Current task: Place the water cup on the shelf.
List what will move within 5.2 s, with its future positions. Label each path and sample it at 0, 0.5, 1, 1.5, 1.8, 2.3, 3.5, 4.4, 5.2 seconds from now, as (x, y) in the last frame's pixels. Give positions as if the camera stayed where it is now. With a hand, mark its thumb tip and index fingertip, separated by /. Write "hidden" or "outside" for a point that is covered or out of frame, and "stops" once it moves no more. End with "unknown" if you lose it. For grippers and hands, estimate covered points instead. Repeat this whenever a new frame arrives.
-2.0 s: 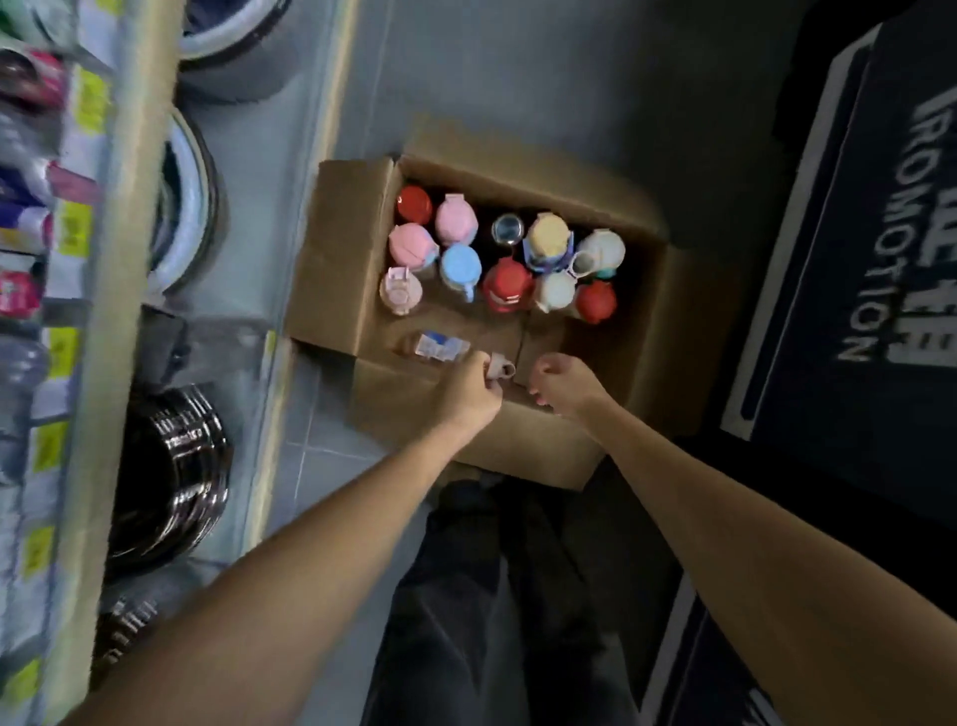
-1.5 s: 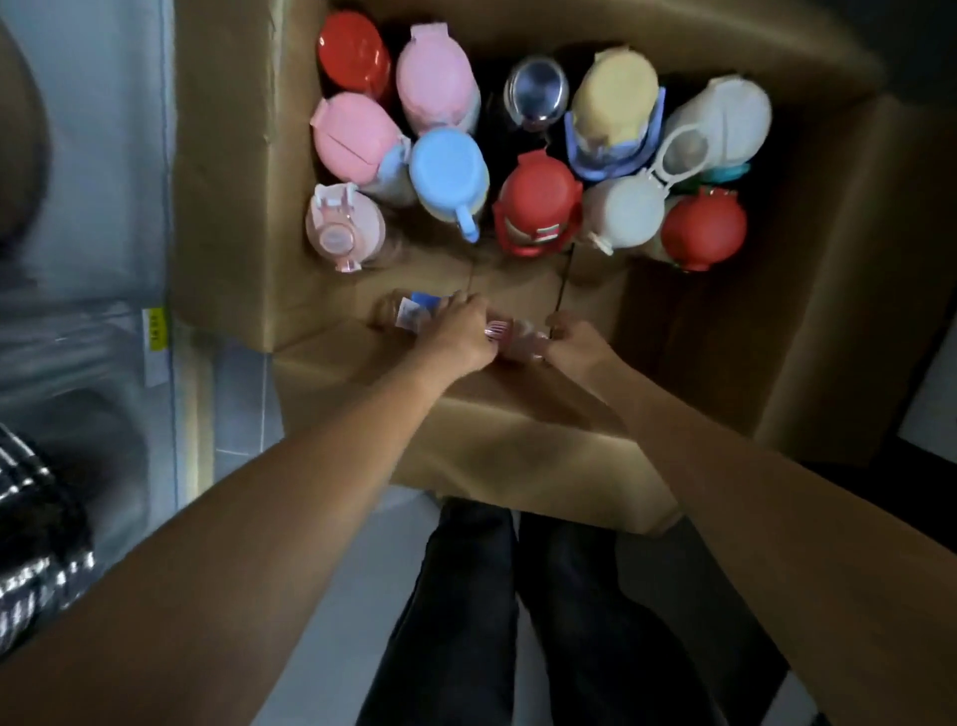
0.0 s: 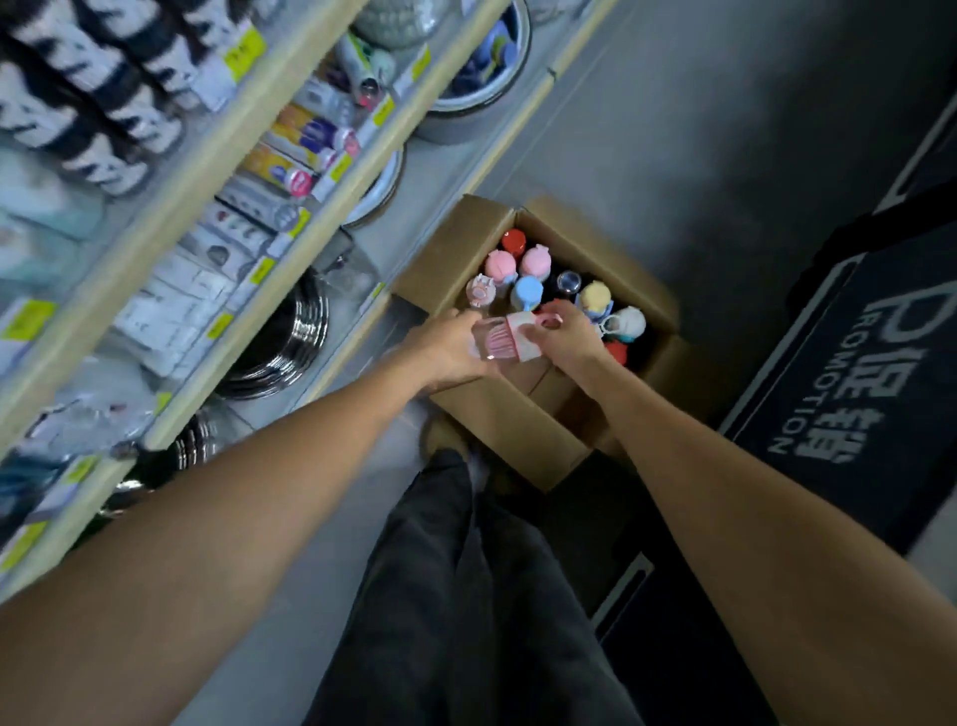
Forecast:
clear bottle with pink loop lid: (486, 340) (87, 518) hidden hidden hidden hidden hidden hidden hidden
left hand: (505, 373)/(482, 340) (41, 472)/(49, 469) unknown
right hand: (524, 329)/(537, 315) outside/(79, 279) unknown

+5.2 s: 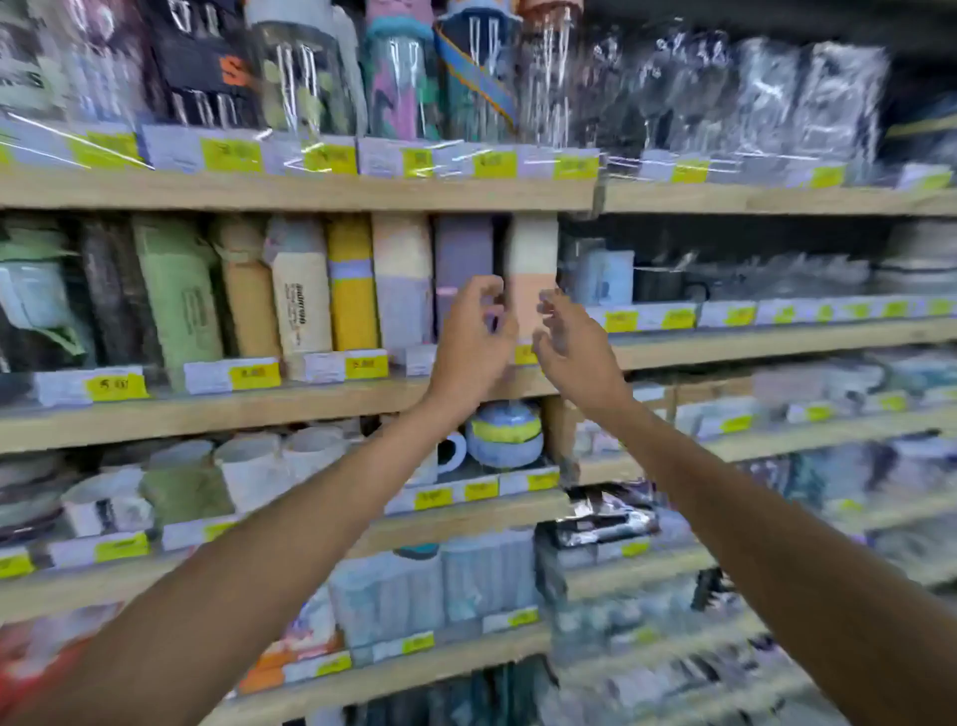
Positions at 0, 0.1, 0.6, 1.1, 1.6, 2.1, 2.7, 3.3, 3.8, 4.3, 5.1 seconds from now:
clear bottle with pale pink flip lid: hidden hidden outside outside outside outside outside outside outside (853, 719) (360, 388)
left hand: (503, 314)/(501, 287) (567, 371)/(569, 346) (837, 594)/(836, 589) outside outside outside outside outside outside (861, 691)/(842, 701) (361, 366)/(363, 365)
right hand: (533, 330)/(536, 304) (600, 381)/(596, 366) (904, 630)/(899, 639) outside outside outside outside outside outside (834, 657)/(832, 667) (291, 322)/(323, 332)

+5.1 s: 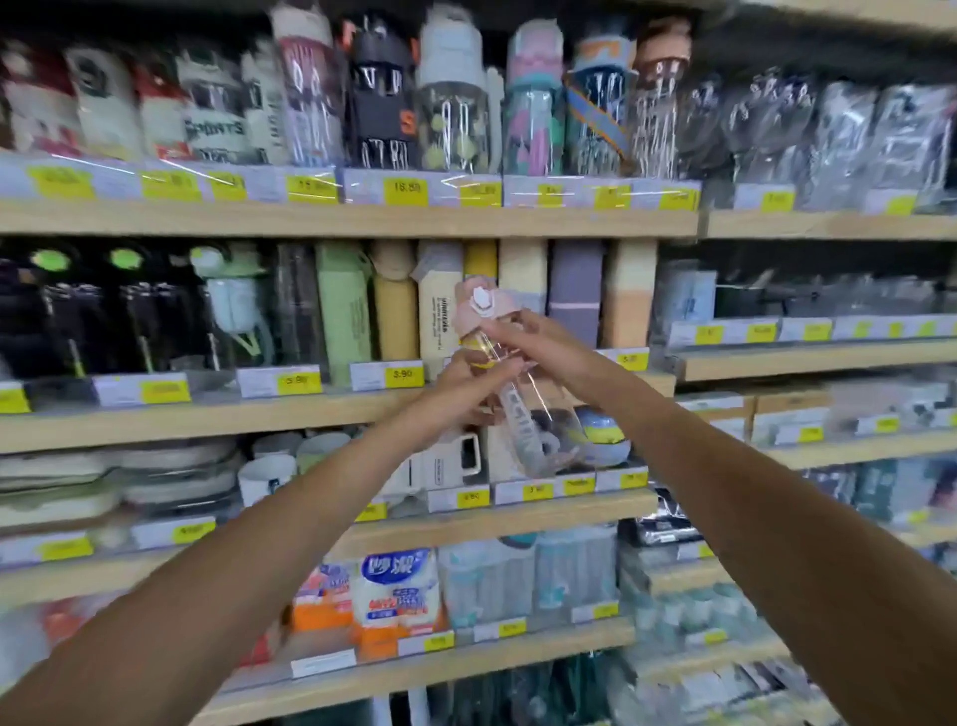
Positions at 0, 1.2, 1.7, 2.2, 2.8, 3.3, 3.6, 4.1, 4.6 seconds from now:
clear bottle with pale pink flip lid: (516, 382) (171, 42) (236, 76) (241, 91) (235, 90) (235, 90) hidden hidden hidden
left hand: (521, 363)/(509, 363) (196, 47)/outside (260, 97)/(194, 22) (262, 102)/(201, 70) (280, 156)/(216, 105) (507, 328)/(502, 303) (691, 451)/(697, 451) outside outside
right hand: (476, 326)/(483, 335) (284, 122)/(301, 82) (295, 141)/(306, 86) (299, 153)/(304, 104) (317, 177)/(322, 138) (546, 334)/(540, 321) (733, 457)/(734, 462) outside outside

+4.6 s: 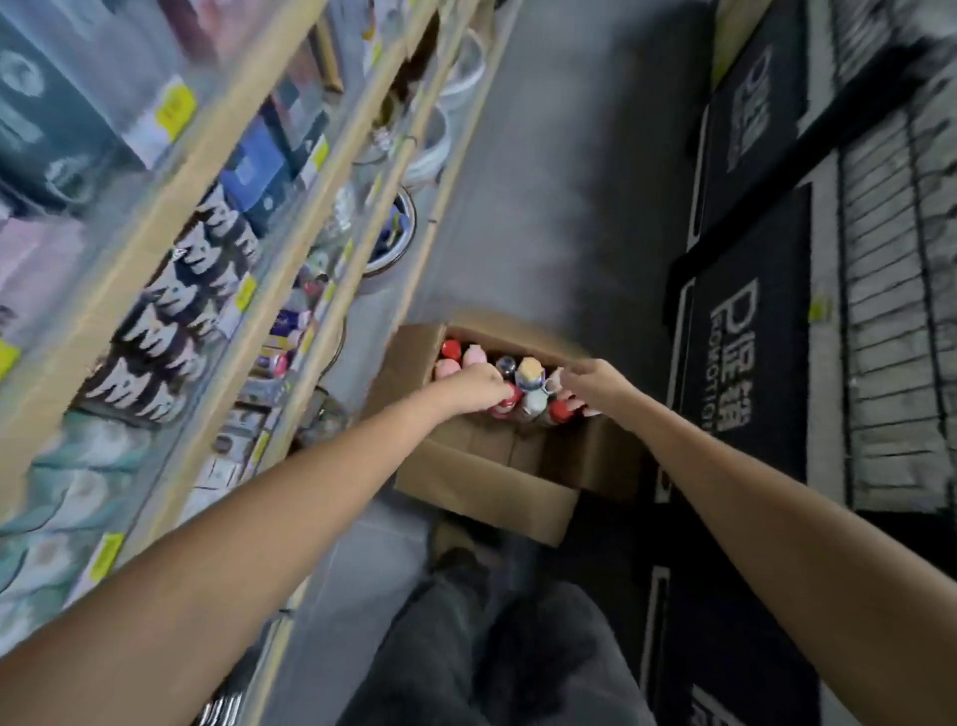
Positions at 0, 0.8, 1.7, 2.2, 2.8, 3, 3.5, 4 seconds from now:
tomato-print thermos with red lid: (556, 412) (556, 412) (560, 417) (558, 426) (533, 422) (515, 406) (465, 370) (321, 512)
left hand: (516, 390)/(504, 402) (553, 406)/(548, 408) (551, 440)/(553, 425) (534, 443)/(539, 430) (523, 439)/(519, 405) (515, 426)/(510, 380) (494, 384)/(469, 326) (345, 523)/(322, 454)
right hand: (566, 378)/(558, 391) (582, 402)/(581, 400) (555, 408)/(566, 408) (554, 425)/(566, 423) (539, 411)/(546, 412) (523, 391)/(526, 393) (476, 301)/(479, 313) (204, 542)/(244, 402)

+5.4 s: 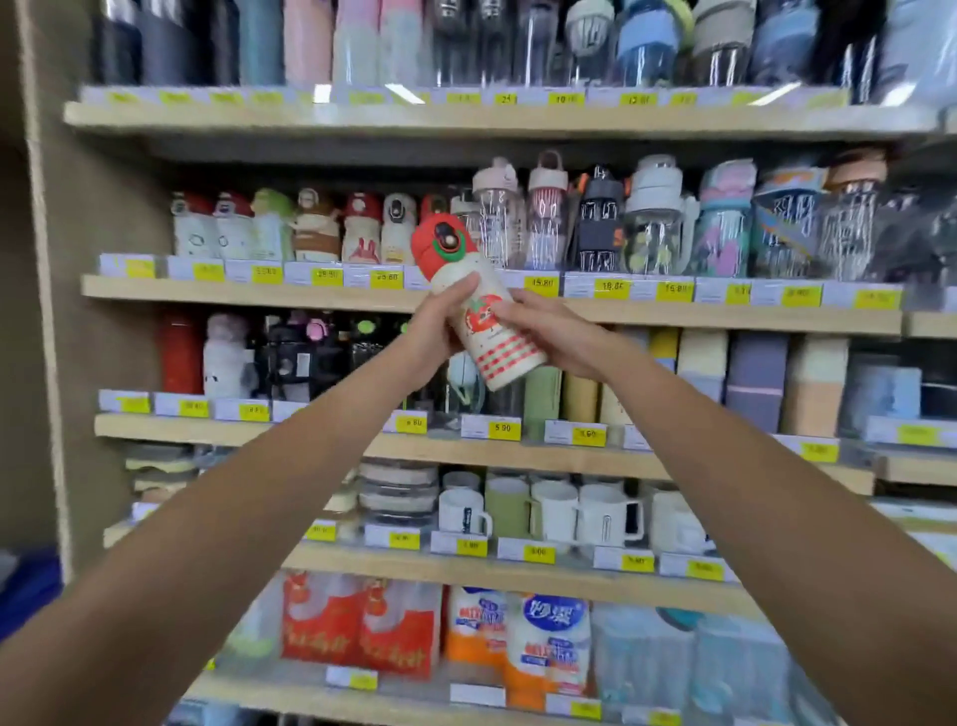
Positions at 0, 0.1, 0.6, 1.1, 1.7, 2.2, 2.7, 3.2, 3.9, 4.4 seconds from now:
tomato-print thermos with red lid: (477, 302) (438, 278) (369, 204) (379, 184) (418, 191) (418, 195) (441, 216) (438, 216) (468, 223) hidden
left hand: (485, 281)/(495, 287) (447, 260)/(465, 268) (417, 209)/(380, 227) (418, 205)/(367, 180) (450, 216)/(403, 174) (446, 213)/(402, 187) (463, 242)/(431, 229) (453, 247)/(426, 238) (661, 390)/(646, 381) outside
right hand: (487, 311)/(481, 313) (459, 308)/(461, 314) (383, 261)/(413, 223) (468, 210)/(481, 197) (477, 230)/(506, 200) (469, 239)/(511, 202) (474, 245)/(512, 205) (471, 242)/(511, 207) (702, 363)/(691, 360) outside

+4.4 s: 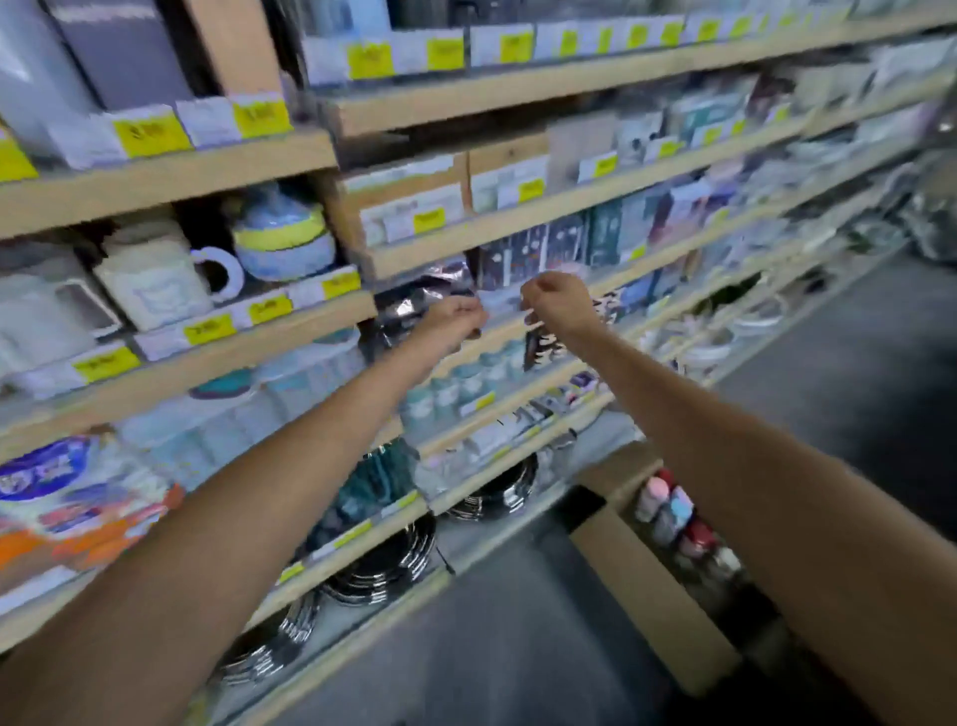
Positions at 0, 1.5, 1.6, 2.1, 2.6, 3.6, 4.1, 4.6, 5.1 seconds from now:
cream thermos with loop handle: (721, 566) (721, 566) (721, 566) (727, 573) (725, 580) (696, 446) (667, 362) (338, 79) outside
left hand: (486, 314)/(491, 315) (750, 535)/(745, 536) (744, 546)/(739, 546) (723, 555)/(723, 555) (720, 568)/(727, 573) (716, 449)/(713, 423) (683, 337)/(679, 348) (333, 17)/(334, 48) unknown
right hand: (529, 294)/(528, 312) (770, 555)/(765, 556) (761, 563)/(757, 568) (737, 549)/(730, 561) (733, 562)/(740, 571) (728, 406)/(724, 426) (672, 293)/(667, 307) (339, 53)/(332, 104) outside

